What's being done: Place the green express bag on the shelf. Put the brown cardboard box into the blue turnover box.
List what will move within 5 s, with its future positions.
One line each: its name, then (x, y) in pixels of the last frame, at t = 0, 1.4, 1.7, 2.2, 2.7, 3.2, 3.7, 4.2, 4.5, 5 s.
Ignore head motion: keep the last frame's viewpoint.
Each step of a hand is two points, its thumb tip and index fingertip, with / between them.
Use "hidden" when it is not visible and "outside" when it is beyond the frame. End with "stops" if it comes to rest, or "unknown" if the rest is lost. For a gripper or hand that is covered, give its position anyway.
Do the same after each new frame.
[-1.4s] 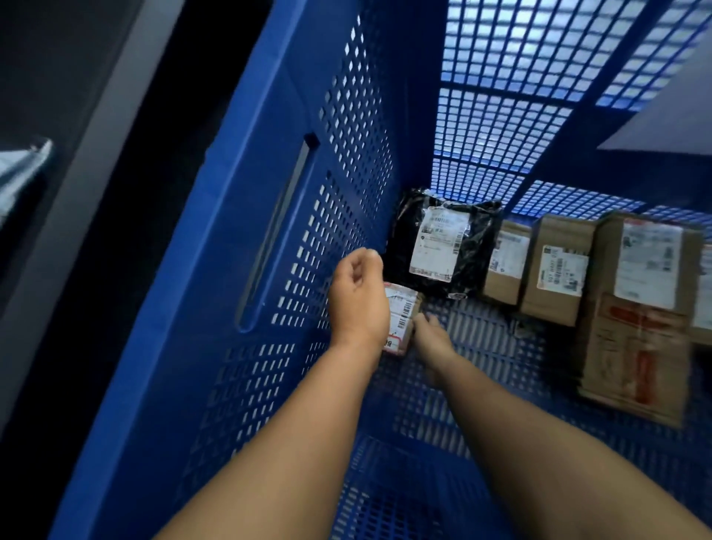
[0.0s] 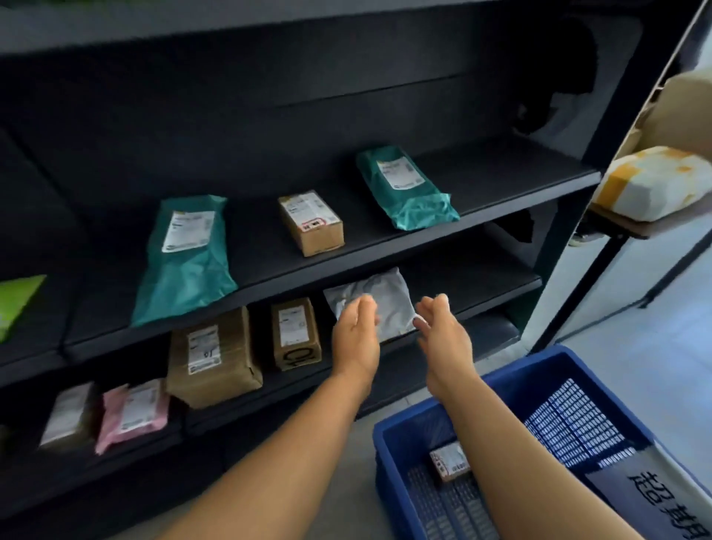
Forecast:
teal green express bag: (186, 258) (200, 256) (207, 257) (199, 240) (192, 233) (196, 238) (201, 258) stops
left hand: (370, 295)/(384, 304) (160, 230)/(146, 240) (180, 234)/(169, 242) (175, 241)/(172, 230) (165, 239)/(160, 228) (166, 239)/(165, 231) (165, 234)/(154, 235) (192, 212)/(188, 207) (227, 207)/(224, 203) (280, 203)/(273, 206)
right hand: (433, 299)/(412, 304) (221, 224)/(243, 232) (222, 232)/(230, 244) (219, 232)/(219, 226) (208, 230)/(210, 219) (211, 229)/(212, 222) (217, 222)/(209, 228) (233, 198)/(249, 200) (275, 192)/(288, 194) (342, 183)/(350, 187)

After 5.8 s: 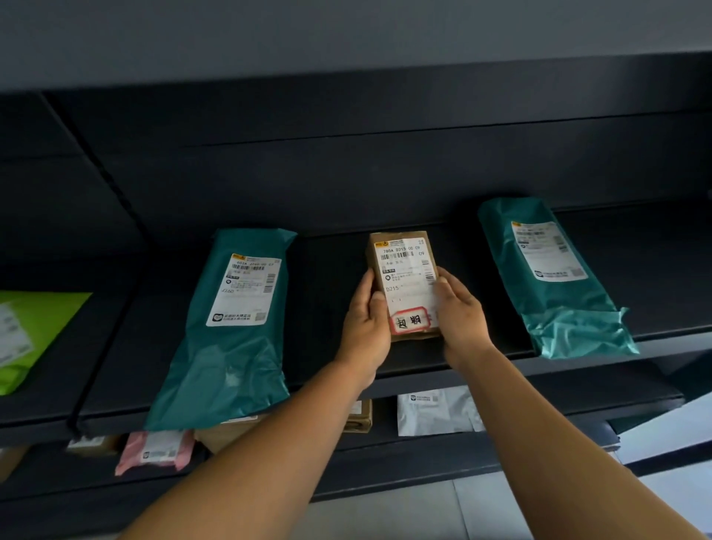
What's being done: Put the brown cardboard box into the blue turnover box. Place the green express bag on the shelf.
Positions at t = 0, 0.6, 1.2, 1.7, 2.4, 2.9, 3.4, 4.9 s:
brown cardboard box with red stamp: (405, 284) (430, 296) (583, 519) outside outside outside outside outside
left hand: (379, 294)/(372, 267) (402, 292)/(401, 269) (528, 462)/(542, 427) outside outside outside outside outside
right hand: (436, 280)/(431, 269) (463, 287)/(455, 278) (655, 512)/(638, 479) outside outside outside outside outside

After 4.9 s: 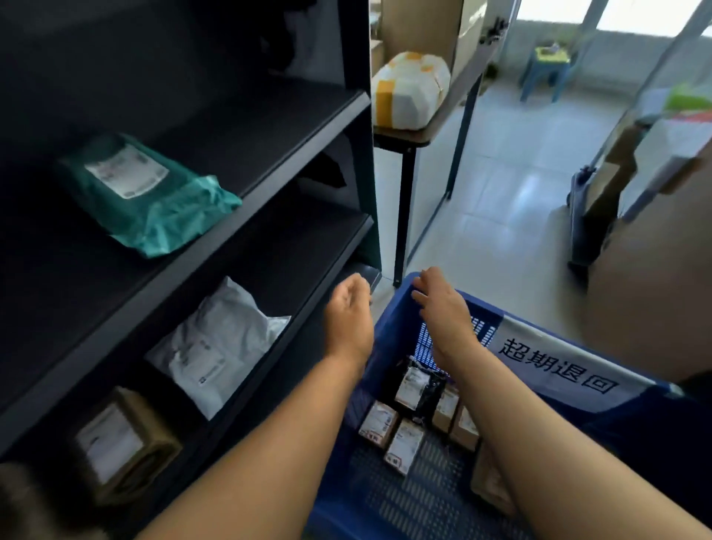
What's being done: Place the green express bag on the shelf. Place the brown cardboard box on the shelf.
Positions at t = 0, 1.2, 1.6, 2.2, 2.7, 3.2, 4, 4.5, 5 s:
teal green express bag: (147, 193) (147, 193) (147, 193) (165, 203) (135, 165) (129, 160) (115, 195) (72, 215) (72, 215)
left hand: (362, 277)/(363, 273) outside/(3, 203) (82, 181)/(72, 201) (152, 210)/(123, 207) (142, 204)/(113, 181) (140, 202)/(108, 179) (75, 185)/(53, 196) outside unknown
right hand: (427, 271)/(409, 278) (88, 146)/(127, 150) (157, 162)/(200, 142) (175, 186)/(185, 184) (167, 172)/(164, 152) (162, 166)/(160, 147) (101, 142)/(132, 137) outside unknown

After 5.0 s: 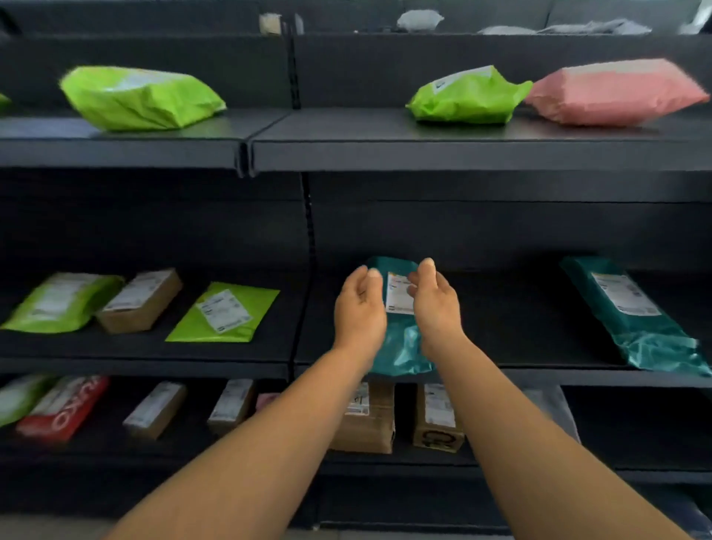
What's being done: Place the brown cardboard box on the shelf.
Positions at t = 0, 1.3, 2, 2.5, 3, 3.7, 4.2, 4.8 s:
left hand: (374, 271)/(366, 266) outside outside outside outside outside outside outside
right hand: (427, 260)/(409, 272) outside outside outside outside outside outside outside

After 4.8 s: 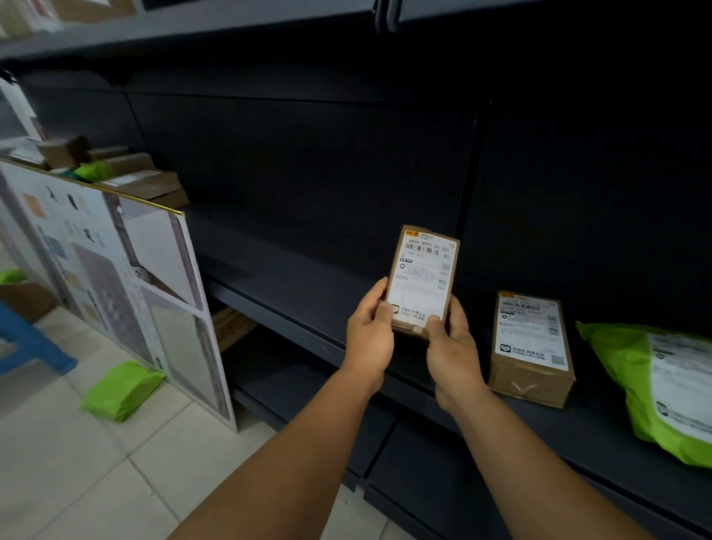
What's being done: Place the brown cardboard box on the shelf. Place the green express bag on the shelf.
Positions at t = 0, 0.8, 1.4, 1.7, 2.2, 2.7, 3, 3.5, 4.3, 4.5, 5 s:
small brown cardboard box: (422, 279) (415, 281) (415, 305) (401, 306) stops
brown cardboard box with check mark: (532, 346) (532, 346) (532, 346) (532, 346) (525, 343) (536, 331) (541, 323) (547, 317) (539, 341) stops
lime green express bag: (664, 384) (664, 384) (664, 384) (664, 384) (664, 384) (664, 384) (664, 384) (664, 384) (664, 384) (664, 384) (686, 391)
left hand: (390, 306)/(395, 279) (375, 304)/(384, 280) (387, 293)/(379, 277) (452, 278)/(445, 251) (490, 330)/(473, 316) (500, 346)/(500, 323) (500, 349)/(503, 320) (505, 343)/(507, 313) (567, 309)/(548, 273) (643, 330)/(611, 290) (654, 375)/(603, 343)
right hand: (432, 315)/(447, 288) (425, 312)/(437, 287) (440, 307)/(446, 298) (497, 279)/(516, 256) (553, 342)/(581, 329) (558, 359)/(561, 333) (555, 365)/(566, 330) (560, 356)/(571, 320) (617, 327)/(636, 307) (699, 332)/outside outside

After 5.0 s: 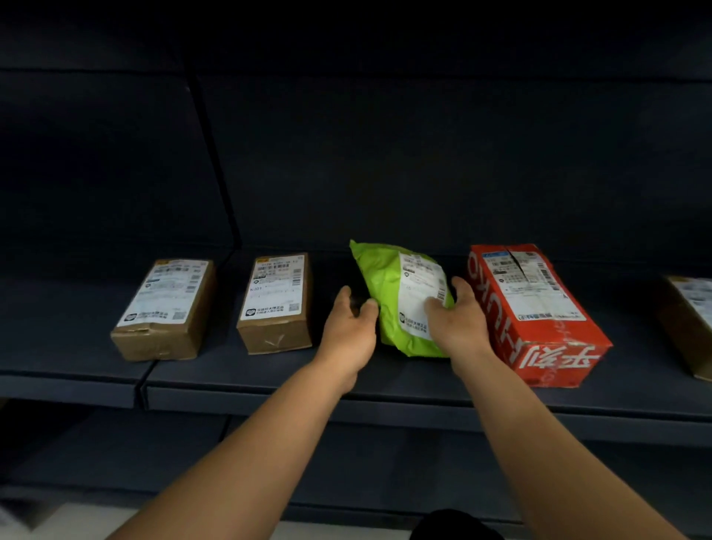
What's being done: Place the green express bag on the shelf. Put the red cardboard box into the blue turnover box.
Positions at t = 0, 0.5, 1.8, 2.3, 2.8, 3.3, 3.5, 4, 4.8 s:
lime green express bag: (405, 298) (399, 294) (402, 279) (387, 286) stops
red cardboard box: (535, 313) (535, 313) (535, 313) (535, 313) (535, 313) (516, 313) (521, 313) (529, 280) (539, 258)
left hand: (372, 296)/(346, 281) (378, 311)/(389, 293) (375, 295)/(393, 295) (386, 296)/(346, 270) (499, 262)/(464, 234) (528, 303)/(501, 288) (533, 308)/(513, 284) (542, 325)/(517, 270) (541, 275)/(515, 235)
right hand: (431, 297)/(456, 273) (420, 307)/(439, 278) (433, 279)/(436, 259) (428, 280)/(450, 262) (539, 222)/(556, 205) (571, 289)/(587, 281) (562, 298)/(551, 306) (575, 294)/(563, 278) (594, 254)/(579, 250)

